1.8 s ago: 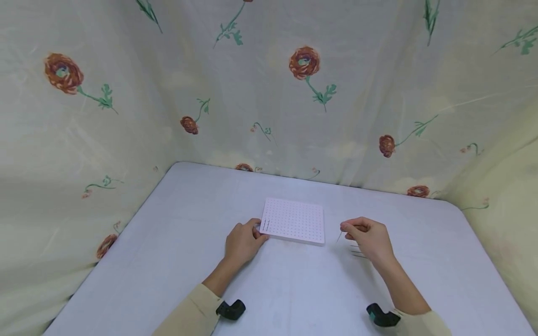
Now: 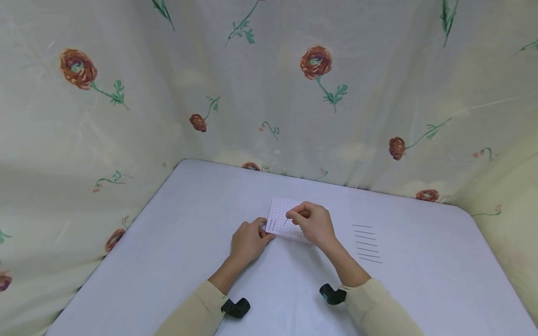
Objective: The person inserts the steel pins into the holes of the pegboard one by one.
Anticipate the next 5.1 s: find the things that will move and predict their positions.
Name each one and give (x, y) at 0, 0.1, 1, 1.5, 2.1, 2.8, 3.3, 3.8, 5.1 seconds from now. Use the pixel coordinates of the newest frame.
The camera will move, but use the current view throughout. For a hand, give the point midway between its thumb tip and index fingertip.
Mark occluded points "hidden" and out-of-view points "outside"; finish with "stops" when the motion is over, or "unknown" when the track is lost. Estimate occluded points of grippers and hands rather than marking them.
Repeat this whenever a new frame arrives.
right hand: (294, 212) (292, 213) (285, 218) (283, 220) (282, 222) (288, 220) (304, 221) (331, 224) (382, 253)

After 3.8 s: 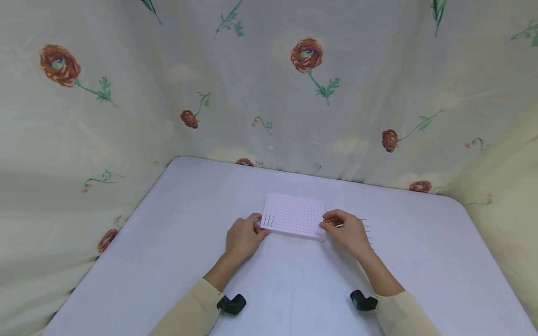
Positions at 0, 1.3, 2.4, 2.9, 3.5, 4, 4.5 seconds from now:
right hand: (326, 218) (376, 246) (379, 251) (379, 252) (378, 251) stops

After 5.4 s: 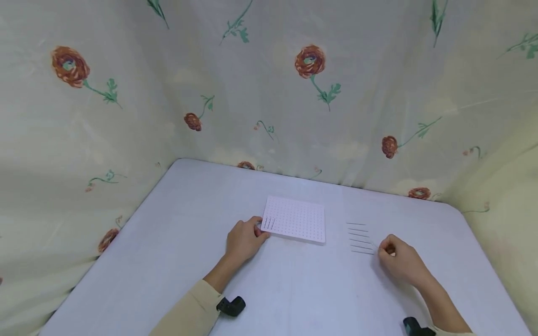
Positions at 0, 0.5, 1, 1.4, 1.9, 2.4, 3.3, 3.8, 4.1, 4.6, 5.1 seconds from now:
thin steel pin: (377, 245) (369, 243) (363, 242) (363, 239) (354, 235) (342, 230) (310, 222) (293, 221) (284, 222) (279, 223) (278, 225)
right hand: (379, 246) (373, 235) (367, 233) (367, 223) (359, 219) (348, 216) (318, 211) (300, 212) (293, 213) (288, 216) (288, 217)

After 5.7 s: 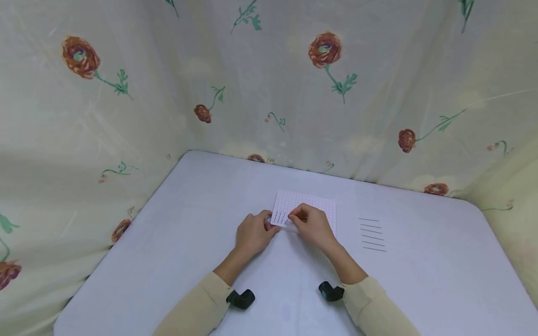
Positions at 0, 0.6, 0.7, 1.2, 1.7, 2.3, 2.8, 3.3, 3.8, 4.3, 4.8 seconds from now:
right hand: (294, 214) (294, 217) (295, 217) (306, 216) (326, 214) (357, 219) (379, 230) (393, 243) (395, 250) stops

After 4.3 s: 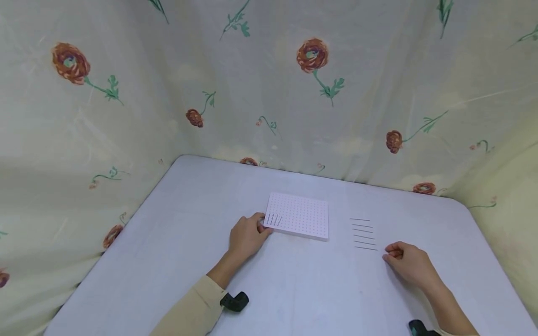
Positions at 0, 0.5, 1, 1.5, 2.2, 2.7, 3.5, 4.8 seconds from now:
thin steel pin: (366, 248) (366, 248) (366, 248) (363, 248) (362, 247) (362, 246) (361, 232) (346, 227)
right hand: (384, 249) (382, 247) (378, 246) (371, 246) (372, 246) (371, 246) (367, 226) (350, 213)

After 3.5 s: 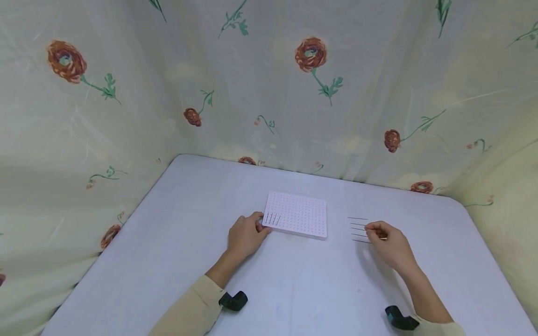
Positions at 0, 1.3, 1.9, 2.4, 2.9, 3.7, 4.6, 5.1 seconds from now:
thin steel pin: (360, 231) (344, 226) (326, 223) (314, 221) (294, 218) (282, 220) stops
right hand: (365, 225) (348, 212) (334, 208) (321, 208) (301, 207) (289, 213) (287, 216) (293, 215)

